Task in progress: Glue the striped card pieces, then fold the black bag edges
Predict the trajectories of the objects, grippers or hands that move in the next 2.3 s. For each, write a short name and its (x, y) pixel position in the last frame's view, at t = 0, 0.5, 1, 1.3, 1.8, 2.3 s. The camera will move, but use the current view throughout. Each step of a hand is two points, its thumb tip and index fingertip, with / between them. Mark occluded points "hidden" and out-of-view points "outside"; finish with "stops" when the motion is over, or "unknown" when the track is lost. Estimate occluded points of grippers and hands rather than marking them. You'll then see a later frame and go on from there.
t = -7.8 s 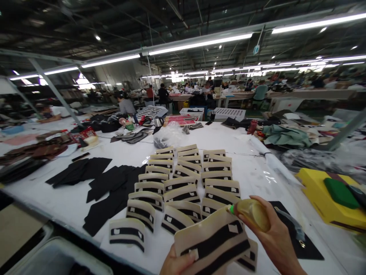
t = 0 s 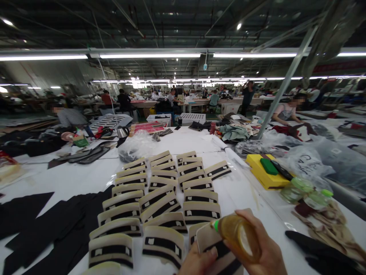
glue bottle with green cap: (238, 237) (231, 245) (232, 245) (236, 248) (235, 245) (252, 242)
beige card with black stripes: (220, 248) (220, 254) (220, 260) (220, 263) (222, 263) (230, 263)
right hand: (230, 237)/(238, 214) (223, 244)/(229, 217) (220, 246)/(226, 218) (223, 248)/(231, 220) (225, 247)/(232, 220) (243, 240)/(248, 218)

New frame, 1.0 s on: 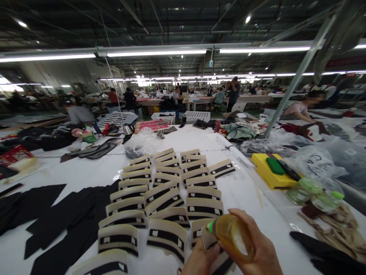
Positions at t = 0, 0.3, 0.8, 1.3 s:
glue bottle with green cap: (233, 238) (237, 241) (237, 238) (254, 236)
beige card with black stripes: (221, 252) (221, 255) (224, 255) (231, 255)
right hand: (222, 238)/(228, 212) (225, 240)/(233, 214) (226, 239)/(235, 215) (244, 233)/(250, 214)

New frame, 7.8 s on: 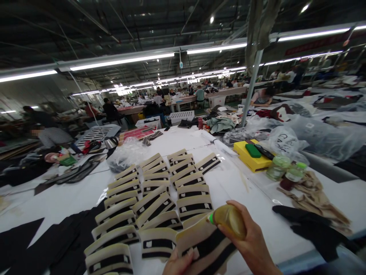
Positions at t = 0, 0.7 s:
glue bottle with green cap: (230, 221) (213, 233)
beige card with black stripes: (206, 244) (201, 250)
right hand: (220, 224)/(227, 205) (205, 237)/(212, 211)

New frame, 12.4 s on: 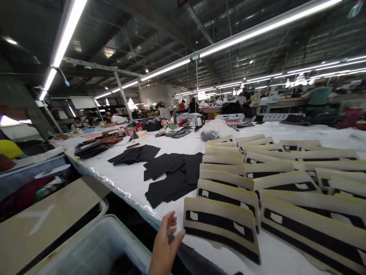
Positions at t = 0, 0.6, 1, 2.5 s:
beige card with black stripes: (220, 227) outside outside outside
left hand: (184, 227)/(183, 218) (198, 266)/(199, 247) outside outside

